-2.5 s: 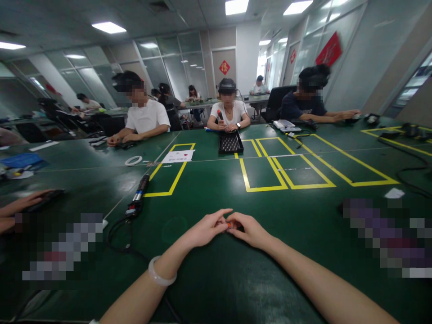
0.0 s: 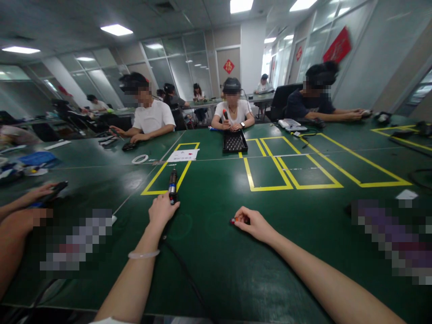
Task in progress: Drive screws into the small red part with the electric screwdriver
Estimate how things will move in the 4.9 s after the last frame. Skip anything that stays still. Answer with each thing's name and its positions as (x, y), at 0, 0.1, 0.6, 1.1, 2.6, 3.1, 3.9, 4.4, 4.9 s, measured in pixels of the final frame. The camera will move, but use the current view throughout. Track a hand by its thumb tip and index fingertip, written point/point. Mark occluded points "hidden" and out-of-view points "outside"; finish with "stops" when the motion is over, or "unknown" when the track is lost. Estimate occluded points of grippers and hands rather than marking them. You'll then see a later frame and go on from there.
black and blue electric screwdriver: (172, 190) (182, 190) (230, 197) (238, 200) (150, 189) stops
small red part: (232, 221) (232, 221) (234, 218) (232, 219) hidden (148, 200) (235, 219) stops
left hand: (178, 202)/(170, 195) (187, 203)/(180, 193) (226, 221)/(226, 202) (232, 227)/(234, 206) (151, 200)/(145, 195) (151, 198)/(147, 199) (234, 222)/(239, 213) (235, 223)/(238, 220) (209, 201)/(209, 195)
right hand: (235, 224)/(236, 221) (235, 224)/(236, 221) (236, 221)/(238, 219) (235, 224)/(237, 222) (238, 222)/(238, 225) (239, 222)/(238, 225) (235, 225)/(236, 223) (239, 213)/(240, 222) (237, 218)/(238, 217)

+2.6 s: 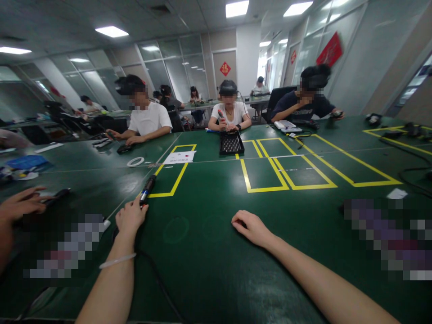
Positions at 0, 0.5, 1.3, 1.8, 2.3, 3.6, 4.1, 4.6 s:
black and blue electric screwdriver: (145, 193) (146, 193) (145, 194) (145, 194) (145, 194) (194, 192) (233, 201) (235, 202)
small red part: hidden (143, 204) (231, 221) (233, 221) (232, 218) (230, 222) (231, 221) (226, 223)
left hand: (147, 204)/(140, 199) (146, 202)/(142, 203) (231, 224)/(235, 216) (232, 225)/(234, 222) (206, 203)/(205, 197) (198, 206)/(192, 196) (228, 227)/(230, 206) (231, 228)/(232, 207)

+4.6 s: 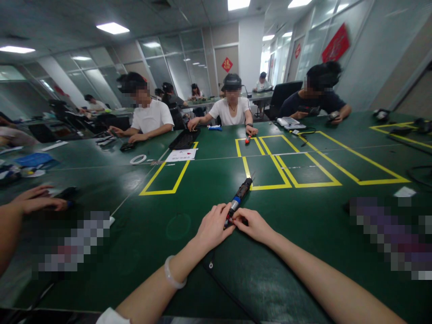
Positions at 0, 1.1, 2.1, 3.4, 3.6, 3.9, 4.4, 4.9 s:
black and blue electric screwdriver: (236, 200) (213, 190) (151, 190) stops
small red part: (228, 221) (206, 206) (146, 204) (232, 223) (233, 221) (233, 220) stops
left hand: (233, 225)/(234, 205) (211, 208)/(209, 193) (152, 204)/(145, 197) (231, 224)/(237, 210) (232, 225)/(238, 208) (231, 224)/(237, 209) (233, 223)/(233, 221) (174, 195)/(169, 187)

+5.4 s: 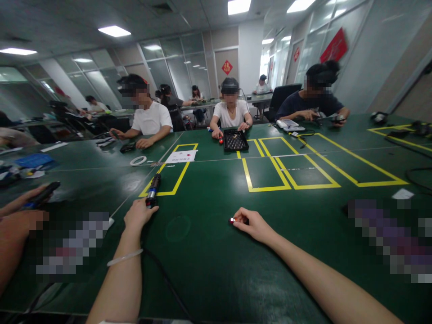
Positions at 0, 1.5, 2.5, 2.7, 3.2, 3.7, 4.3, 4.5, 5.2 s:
black and blue electric screwdriver: (152, 193) (238, 204) (223, 199) (199, 193) (152, 192) (148, 193) stops
small red part: (232, 221) (229, 223) (213, 217) (190, 209) (145, 207) (143, 204) (194, 210) (218, 212) (230, 220)
left hand: (157, 205)/(148, 200) (228, 231)/(232, 209) (218, 221)/(217, 202) (195, 210)/(191, 197) (152, 205)/(144, 200) (148, 203)/(143, 206) (181, 199)/(182, 195) (218, 214)/(222, 206) (232, 226)/(234, 223)

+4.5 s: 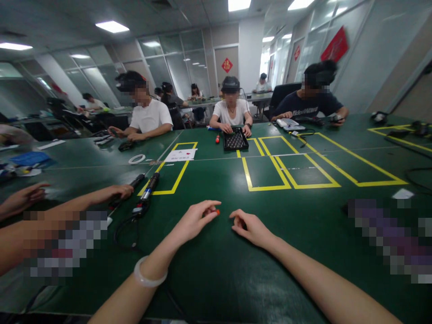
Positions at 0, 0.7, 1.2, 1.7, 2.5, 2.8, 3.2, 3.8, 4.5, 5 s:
black and blue electric screwdriver: (148, 193) (148, 193) (148, 193) (148, 193) (151, 193) (173, 192) (224, 197) (239, 204) (223, 200) (162, 192)
small red part: (217, 212) (230, 220) (231, 221) (229, 220) (230, 222) (229, 222) (230, 220) (229, 221) (212, 218) (155, 206)
left hand: (217, 214)/(222, 205) (232, 226)/(234, 223) (230, 225)/(232, 222) (200, 201)/(199, 190) (156, 208)/(148, 200) (175, 208)/(170, 198) (219, 220)/(219, 201) (230, 231)/(234, 209) (216, 221)/(216, 202) (160, 206)/(154, 197)

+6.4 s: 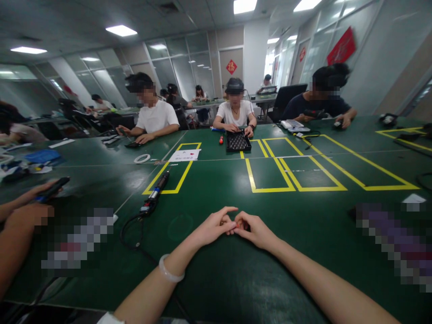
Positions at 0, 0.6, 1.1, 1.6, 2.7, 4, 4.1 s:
black and blue electric screwdriver: (155, 193) (155, 193) (155, 193) (157, 191) (227, 197) (238, 202) (238, 202)
left hand: (236, 225)/(239, 211) (235, 223)/(237, 216) (234, 221)/(235, 220) (159, 204)/(149, 196) (224, 223)/(224, 203) (230, 230)/(233, 207) (230, 230)/(233, 208)
right hand: (235, 229)/(236, 227) (238, 219)/(239, 221) (237, 222)/(238, 219) (237, 221)/(238, 220) (235, 223)/(236, 221) (239, 226)/(238, 223) (238, 227)/(236, 225)

